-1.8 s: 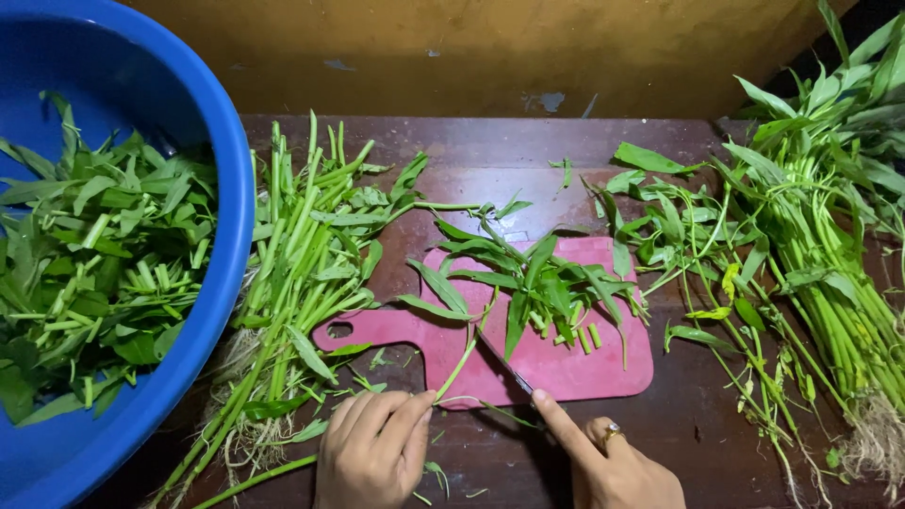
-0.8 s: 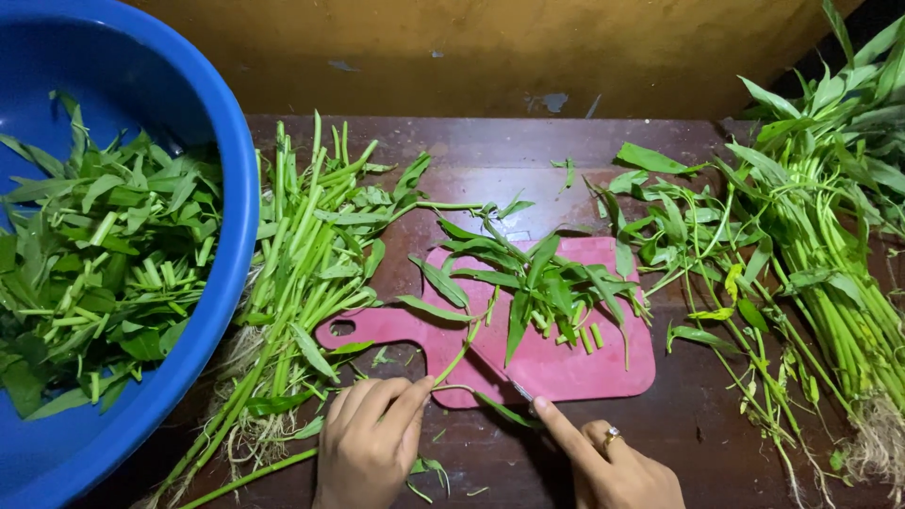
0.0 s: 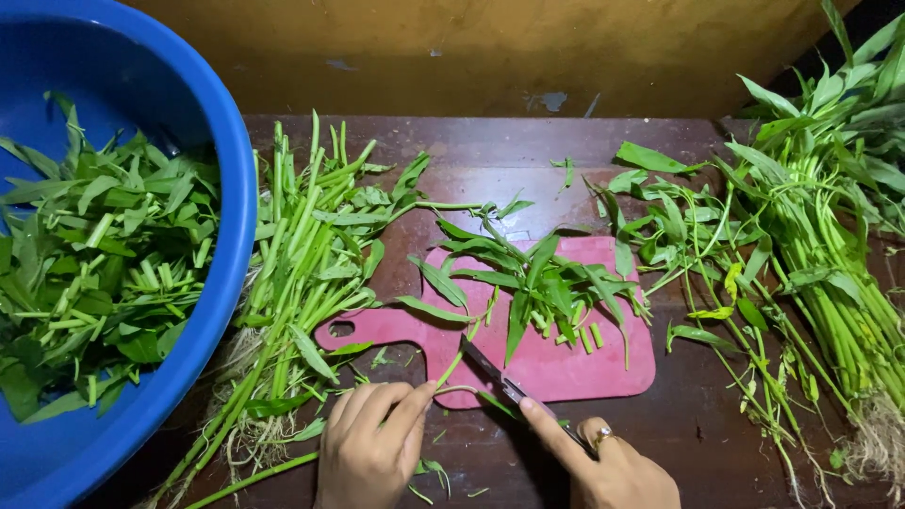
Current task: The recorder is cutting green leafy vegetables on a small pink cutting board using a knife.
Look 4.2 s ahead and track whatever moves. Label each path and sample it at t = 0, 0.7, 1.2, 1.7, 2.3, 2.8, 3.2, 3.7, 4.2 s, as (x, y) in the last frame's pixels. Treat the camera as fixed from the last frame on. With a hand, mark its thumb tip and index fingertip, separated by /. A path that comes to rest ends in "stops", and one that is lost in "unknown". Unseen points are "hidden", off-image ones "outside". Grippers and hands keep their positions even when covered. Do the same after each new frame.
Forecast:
left hand: (420, 412)/(429, 382) (424, 408)/(425, 382) (437, 407)/(439, 382) (433, 399)/(434, 375) (427, 398)/(425, 379) (434, 401)/(432, 379) (426, 406)/(435, 374) (437, 397)/(432, 380) (451, 400)/(450, 383)
right hand: (584, 458)/(530, 401) (581, 458)/(537, 395) (586, 470)/(536, 398) (582, 462)/(533, 400) (578, 458)/(533, 401) (582, 462)/(539, 398) (594, 461)/(552, 397) (578, 459)/(541, 404) (583, 461)/(537, 406)

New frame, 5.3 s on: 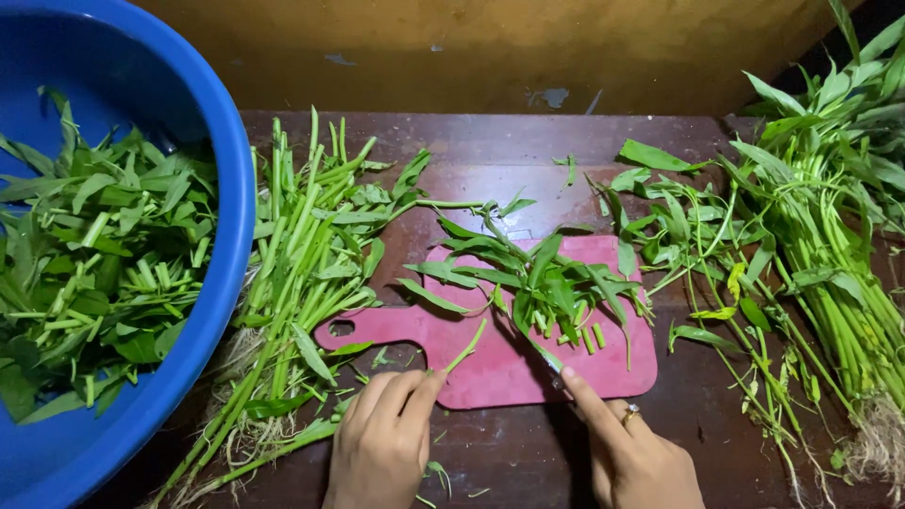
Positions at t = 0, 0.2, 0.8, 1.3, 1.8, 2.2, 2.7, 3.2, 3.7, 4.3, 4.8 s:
small kitchen knife: (544, 358) (529, 370) (519, 375) (517, 377) (514, 377) (518, 377) (518, 382) (515, 378) (510, 375) (527, 386) (522, 391)
single water spinach stalk: (445, 372) (449, 367) (451, 363) (450, 365) (450, 369) (451, 369) (449, 365) (451, 358) stops
left hand: (423, 409)/(437, 371) (425, 405)/(440, 367) (436, 395)/(442, 363) (433, 396)/(441, 364) (434, 404)/(441, 369) (426, 411)/(441, 370) (433, 398)/(445, 365) stops
right hand: (605, 434)/(574, 375) (600, 447)/(564, 381) (590, 458)/(549, 394) (584, 447)/(544, 391) (582, 448)/(539, 393) (586, 450)/(545, 389) (592, 457)/(548, 395) (586, 457)/(542, 393) (580, 447)/(535, 385) (608, 461)/(558, 401) (596, 465)/(550, 403)

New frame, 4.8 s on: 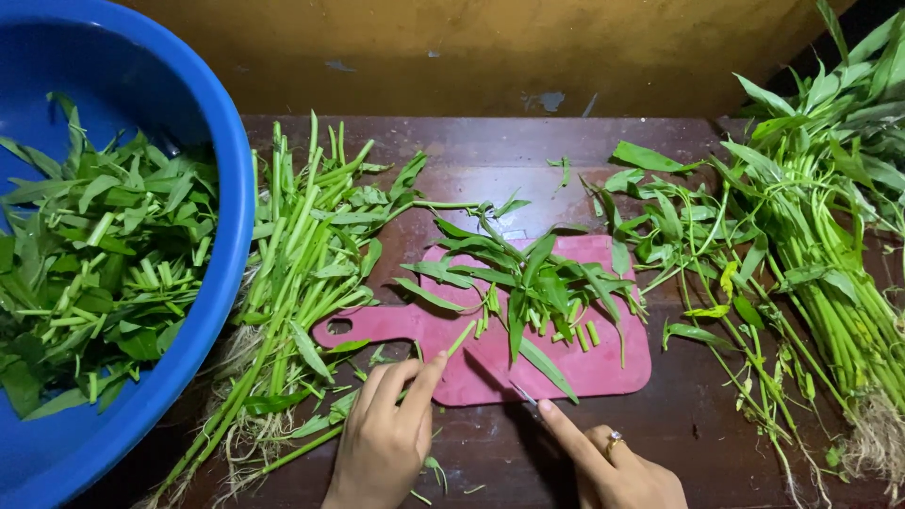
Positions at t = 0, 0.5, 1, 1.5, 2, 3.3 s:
small kitchen knife: (519, 392) (509, 381) (499, 372) (514, 381) (527, 394) (501, 381)
right hand: (592, 465)/(546, 403) (580, 457)/(536, 396) (567, 445)/(525, 382) (587, 455)/(540, 391) (602, 464)/(558, 402) (576, 452)/(524, 395)

